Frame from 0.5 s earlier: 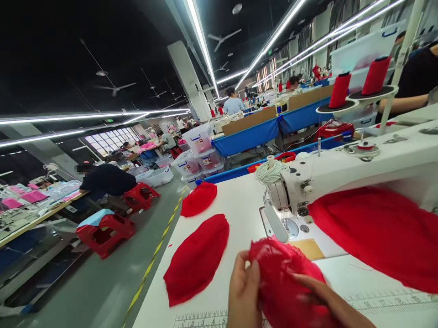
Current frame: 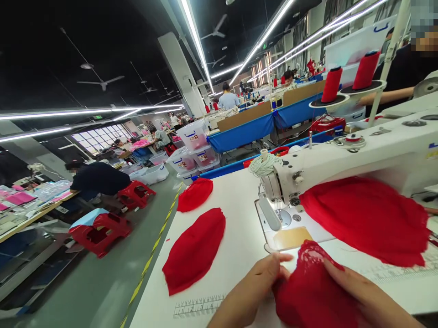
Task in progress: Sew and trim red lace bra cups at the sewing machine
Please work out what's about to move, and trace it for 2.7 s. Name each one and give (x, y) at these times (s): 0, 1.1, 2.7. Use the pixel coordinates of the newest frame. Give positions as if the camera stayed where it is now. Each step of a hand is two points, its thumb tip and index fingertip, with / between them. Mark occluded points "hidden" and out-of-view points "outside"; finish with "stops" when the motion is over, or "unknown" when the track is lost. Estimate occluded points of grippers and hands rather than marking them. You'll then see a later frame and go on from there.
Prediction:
red lace bra cup: (315, 292) (308, 291) (285, 261)
left hand: (284, 261)/(290, 258) (304, 282)/(306, 282) (262, 235)/(269, 235)
right hand: (315, 257)/(306, 268) (306, 245)/(307, 250) unknown

